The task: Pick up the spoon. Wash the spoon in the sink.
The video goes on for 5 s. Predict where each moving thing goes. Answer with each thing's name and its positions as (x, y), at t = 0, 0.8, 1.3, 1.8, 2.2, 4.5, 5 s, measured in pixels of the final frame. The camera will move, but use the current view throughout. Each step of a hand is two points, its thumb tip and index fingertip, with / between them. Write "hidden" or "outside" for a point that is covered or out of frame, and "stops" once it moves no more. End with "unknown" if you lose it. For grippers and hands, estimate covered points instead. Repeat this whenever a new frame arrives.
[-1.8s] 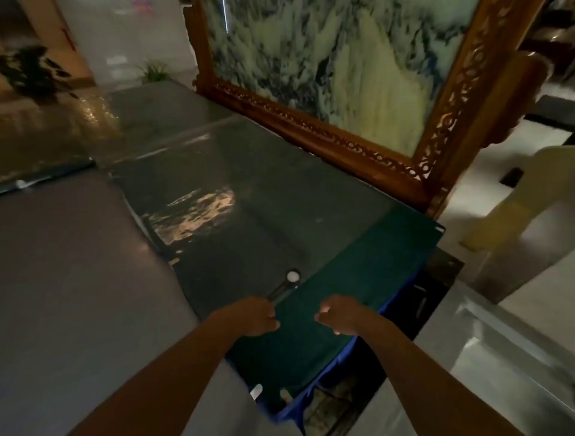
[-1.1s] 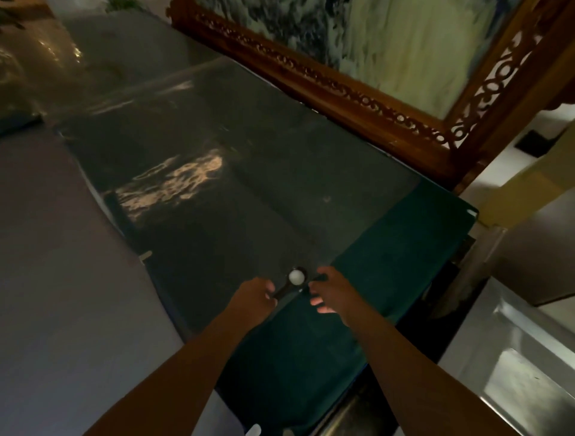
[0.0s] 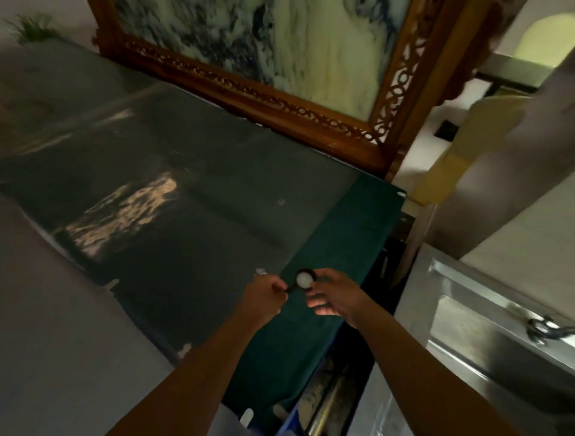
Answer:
dark long-handled measuring spoon: (291, 289) (504, 369) (559, 393) (574, 392) (567, 394) (545, 365) (565, 369)
chrome faucet handle: hidden (541, 326) (541, 326) (541, 326) (541, 326) (564, 316) (567, 317)
left hand: (280, 295)/(285, 294) (475, 372)/(487, 371) (532, 395)/(531, 387) (545, 392)/(552, 386) (537, 392)/(544, 388) (516, 362)/(530, 367) (546, 364)/(552, 369)
right hand: (313, 287)/(308, 278) (557, 393)/(558, 397) outside outside outside (551, 323)/(558, 320) (574, 351)/(549, 349)

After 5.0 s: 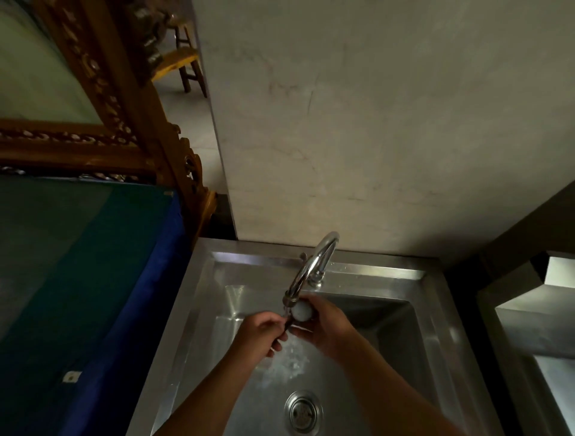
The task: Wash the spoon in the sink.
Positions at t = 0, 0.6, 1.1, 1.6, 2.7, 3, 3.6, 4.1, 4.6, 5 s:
dark long-handled measuring spoon: (289, 323) (290, 322) (280, 343) (286, 321) (279, 316) (243, 325) (286, 315) (293, 336) (286, 311) (285, 316)
left hand: (281, 324)/(288, 325) (295, 312)/(294, 320) (293, 307)/(300, 315) (286, 312)/(287, 324) (269, 314)/(271, 330) (286, 302)/(289, 305) (283, 307)/(292, 312) (288, 306)/(289, 293) (272, 289)/(275, 271) (270, 289)/(269, 271)
right hand: (302, 296)/(291, 302) (300, 295)/(287, 295) (293, 298)/(283, 300) (296, 302)/(281, 311) (278, 318)/(271, 323) (288, 312)/(289, 313) (288, 304)/(277, 301) (295, 318)/(282, 312) (284, 302)/(284, 307) (284, 311)/(280, 320)

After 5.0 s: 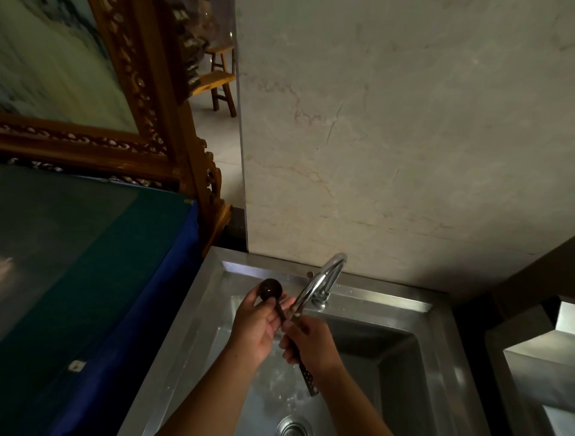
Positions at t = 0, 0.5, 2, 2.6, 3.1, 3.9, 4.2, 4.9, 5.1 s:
dark long-handled measuring spoon: (287, 331) (286, 326) hidden (264, 356) (259, 355) (257, 364) (262, 377) outside outside
chrome faucet handle: (310, 277) (310, 277) (310, 277) (312, 277) (313, 277) (310, 290) (309, 295) stops
right hand: (287, 325)/(282, 334) (307, 371)/(300, 373) unknown

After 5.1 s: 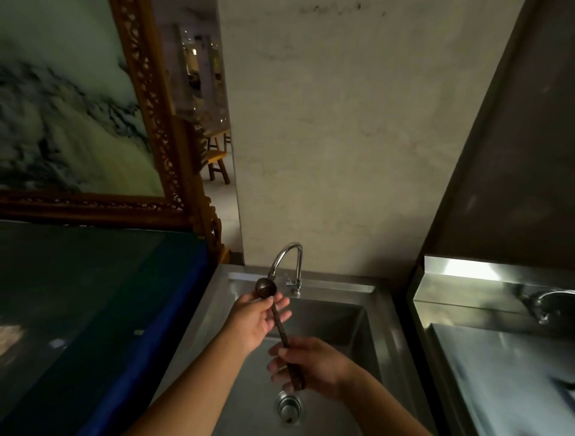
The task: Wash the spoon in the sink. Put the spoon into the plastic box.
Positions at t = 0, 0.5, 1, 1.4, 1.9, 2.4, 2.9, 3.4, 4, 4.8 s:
dark long-handled measuring spoon: (281, 331) (275, 319) (275, 296) (278, 306) (277, 305) (251, 309) (203, 327) outside hidden hidden
left hand: (274, 304)/(278, 295) (242, 295)/(243, 293) (229, 286)/(241, 275) (234, 301)/(245, 286) (230, 299)/(240, 284) (211, 297)/(223, 298) (180, 328)/(187, 328) outside unknown
right hand: (278, 352)/(271, 353) (293, 339)/(288, 345) (307, 302)/(298, 299) (311, 308)/(303, 305) (308, 307)/(300, 303) (285, 317)/(274, 320) (232, 330)/(226, 331) outside unknown

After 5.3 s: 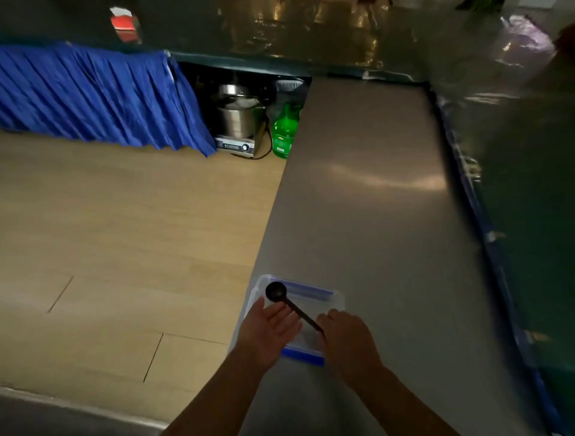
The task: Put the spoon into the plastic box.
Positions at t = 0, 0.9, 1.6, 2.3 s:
right hand: (322, 335)/(323, 334) (308, 328)/(307, 324) (310, 327)/(308, 324) (307, 324)/(310, 317)

